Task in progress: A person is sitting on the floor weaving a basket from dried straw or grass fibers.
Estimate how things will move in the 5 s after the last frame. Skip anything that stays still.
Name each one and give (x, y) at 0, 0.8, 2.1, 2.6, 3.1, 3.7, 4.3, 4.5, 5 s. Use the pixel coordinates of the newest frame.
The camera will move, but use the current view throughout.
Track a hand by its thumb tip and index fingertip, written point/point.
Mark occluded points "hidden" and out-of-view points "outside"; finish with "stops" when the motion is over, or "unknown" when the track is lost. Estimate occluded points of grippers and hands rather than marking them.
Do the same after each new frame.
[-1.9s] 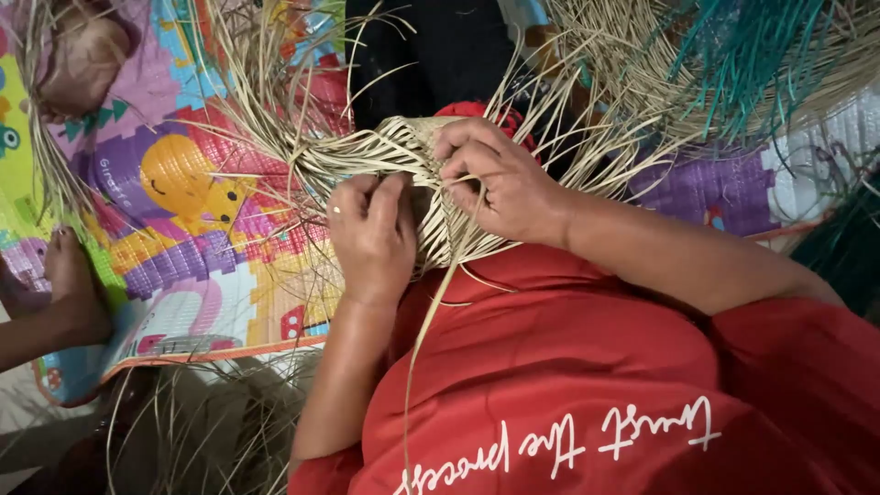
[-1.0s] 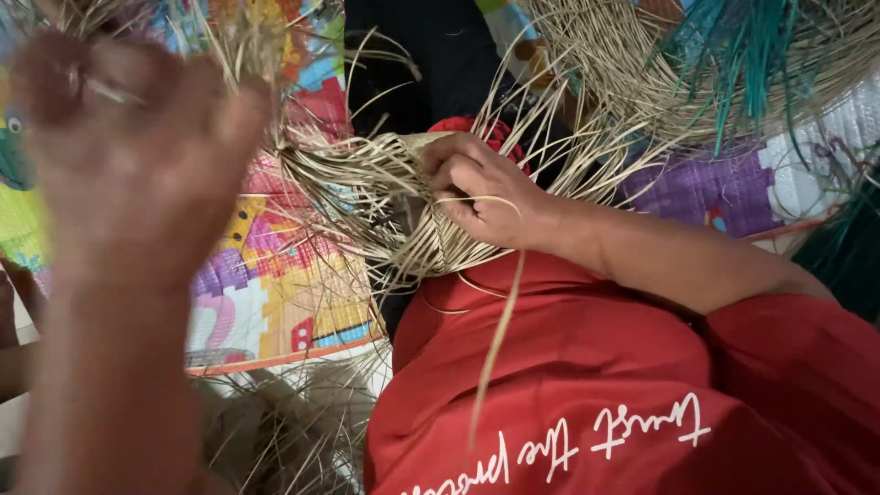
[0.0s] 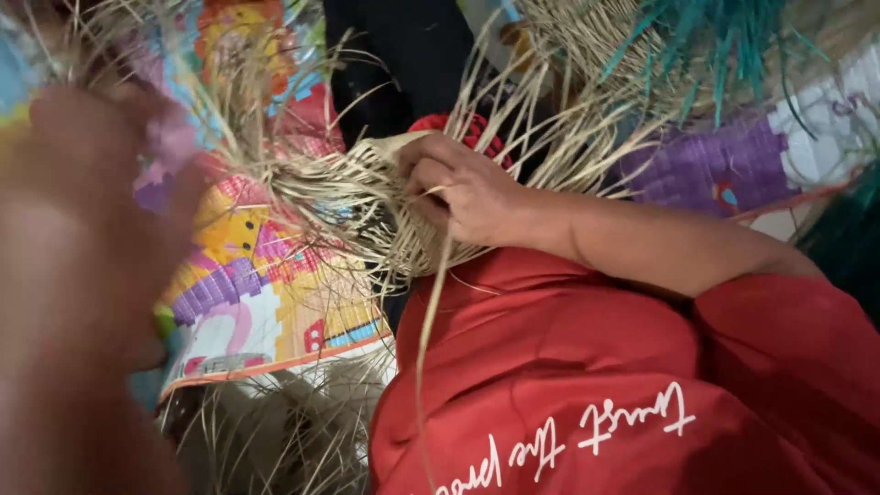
partly woven straw basket: (410, 186) (409, 185) (394, 192) (393, 204) (413, 214) (437, 198) (434, 201) (435, 194) (428, 215)
left hand: (179, 182)/(176, 136) (62, 316)/(59, 251) (408, 206)/(397, 199) (411, 214)/(406, 212) (418, 210)/(408, 214) (422, 220)/(412, 220) (420, 221)/(414, 229) (422, 215)/(416, 226) (422, 209)/(421, 212)
right hand: (411, 200)/(417, 189) (415, 192)/(417, 182) (404, 202)/(398, 193) (406, 207)/(408, 200) (402, 196)/(405, 195) (429, 142)/(423, 131) (426, 148)/(427, 137) (432, 142)/(428, 130) (408, 206)/(396, 151)

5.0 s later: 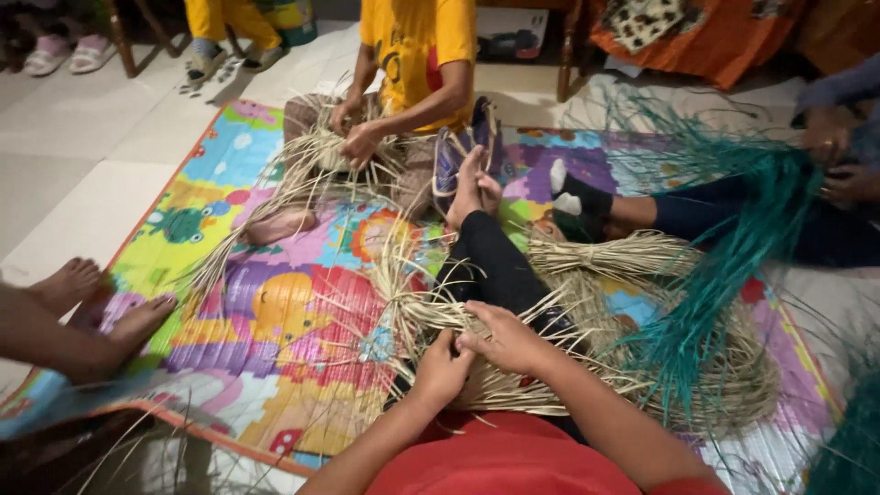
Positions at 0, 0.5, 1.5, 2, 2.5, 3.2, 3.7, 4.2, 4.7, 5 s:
left hand: (469, 347)/(461, 352) (452, 364)/(442, 335) (300, 432)/(266, 422) (312, 429)/(280, 412) stops

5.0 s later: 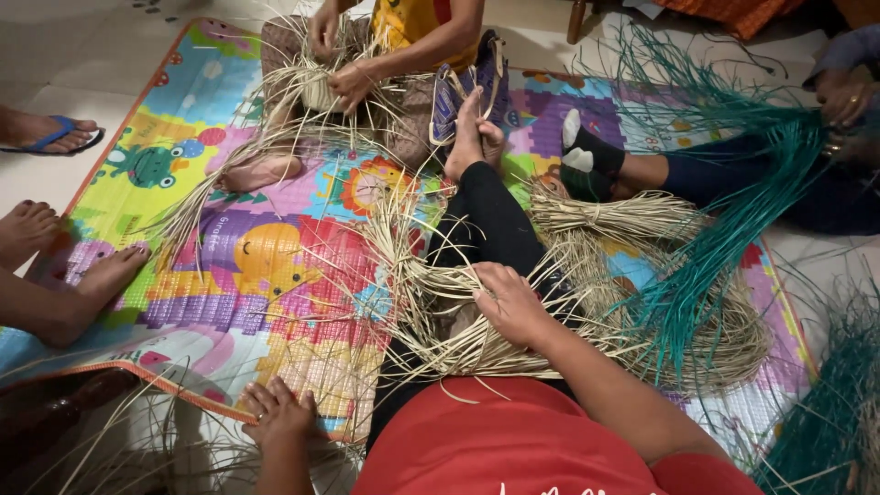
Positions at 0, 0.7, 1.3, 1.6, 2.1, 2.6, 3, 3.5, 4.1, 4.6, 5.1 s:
left hand: (304, 388)/(268, 375) (303, 389)/(267, 375) (303, 388)/(267, 374) (303, 388)/(266, 374) (302, 388)/(267, 373) (305, 388)/(268, 373) (319, 388)/(303, 392) (424, 317)/(409, 314) (412, 287)/(431, 287) (403, 279)/(421, 286) (389, 302)/(409, 288)
right hand: (479, 292)/(475, 268) (479, 293)/(475, 268) (479, 293)/(474, 269) (478, 293)/(474, 269) (480, 292)/(475, 268) (480, 292)/(476, 268) (480, 293)/(475, 267) (473, 300)/(472, 279) (478, 301)/(475, 280) (483, 312)/(482, 312) (485, 328)/(487, 325)

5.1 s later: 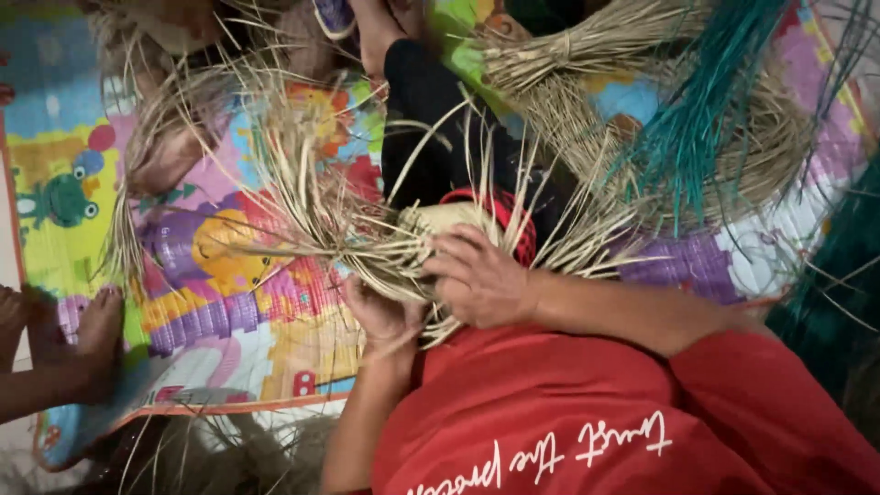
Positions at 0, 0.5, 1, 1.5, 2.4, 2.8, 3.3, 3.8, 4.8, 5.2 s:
partly woven straw basket: (429, 250) (428, 203) (442, 210) (422, 218) (438, 249) (439, 256) (446, 248) (446, 244) (450, 235) (447, 231)
left hand: (355, 273)/(372, 245) (323, 235)/(334, 209) (371, 241)/(360, 201) (378, 310)/(372, 287) (352, 341)/(354, 324) (338, 388)/(342, 372) (378, 306)/(379, 303) (384, 313)/(380, 320) (449, 277)/(429, 276) (449, 276)/(431, 275)
right hand: (445, 289)/(446, 282) (414, 232)/(418, 233) (464, 190)/(459, 182) (431, 193)/(423, 195) (461, 214)/(452, 220) (440, 272)/(449, 264) (449, 300)/(442, 289) (440, 276)/(438, 275) (447, 185)/(427, 166) (481, 187)/(464, 175)

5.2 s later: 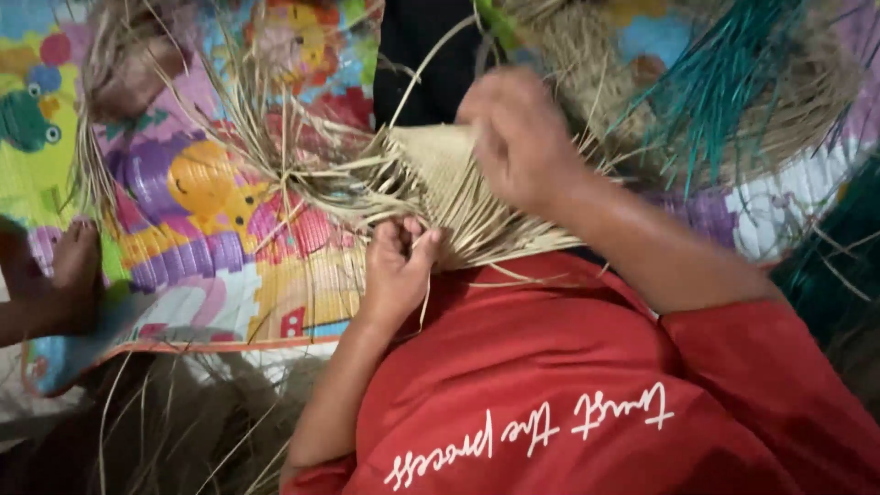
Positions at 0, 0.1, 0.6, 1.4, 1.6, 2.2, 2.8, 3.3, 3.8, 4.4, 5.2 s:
left hand: (440, 234)/(421, 233) (440, 235)/(420, 232) (442, 237)/(413, 217) (435, 244)/(407, 225) (434, 241)/(408, 223) (424, 233)/(412, 235) (431, 232)/(427, 227) (433, 233)/(426, 227) (425, 228)/(428, 228) (432, 227)/(420, 222) (438, 229)/(435, 224)
right hand: (480, 136)/(461, 121) (439, 217)/(425, 209) (446, 201)/(426, 213) (426, 228)/(426, 223) (422, 219)/(422, 217) (421, 229)/(420, 232) (425, 231)/(422, 235) (424, 226)/(420, 235) (427, 228)/(432, 221) (637, 72)/(636, 71) (437, 219)/(444, 214)

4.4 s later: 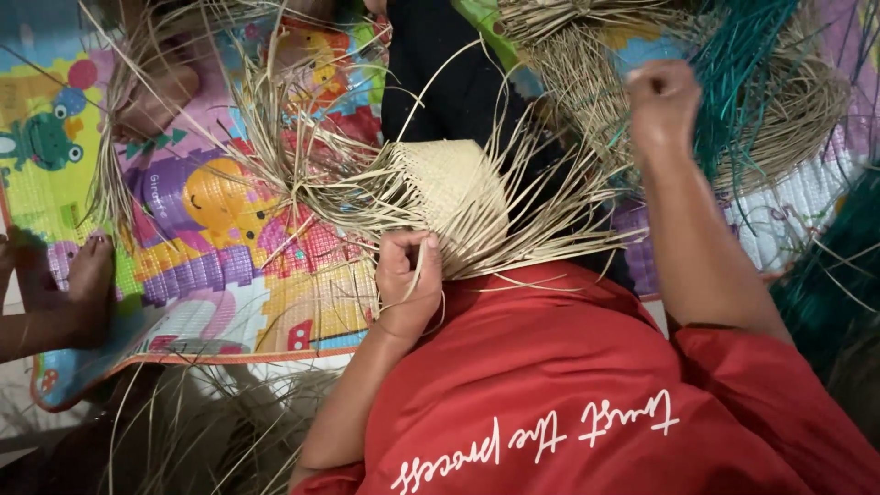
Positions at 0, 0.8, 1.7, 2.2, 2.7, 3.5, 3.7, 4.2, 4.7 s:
partly woven straw basket: (443, 195) (439, 202) (445, 207) (448, 206) (445, 204) (439, 203) (434, 206) (434, 189) (489, 182)
left hand: (435, 241)/(423, 237) (440, 243)/(438, 238) (444, 247)/(439, 238) (444, 246)/(438, 237) (445, 239)/(439, 234) (437, 238)/(432, 232) (438, 244)/(425, 238) (422, 251)/(424, 251) (461, 259)/(465, 235)
right hand: (634, 83)/(633, 82) (439, 234)/(445, 229) (625, 96)/(624, 95) (714, 83)/(708, 91) (472, 224)/(466, 212) (444, 222)/(452, 216) (452, 214)/(460, 205) (437, 241)/(428, 220) (496, 236)/(501, 231)

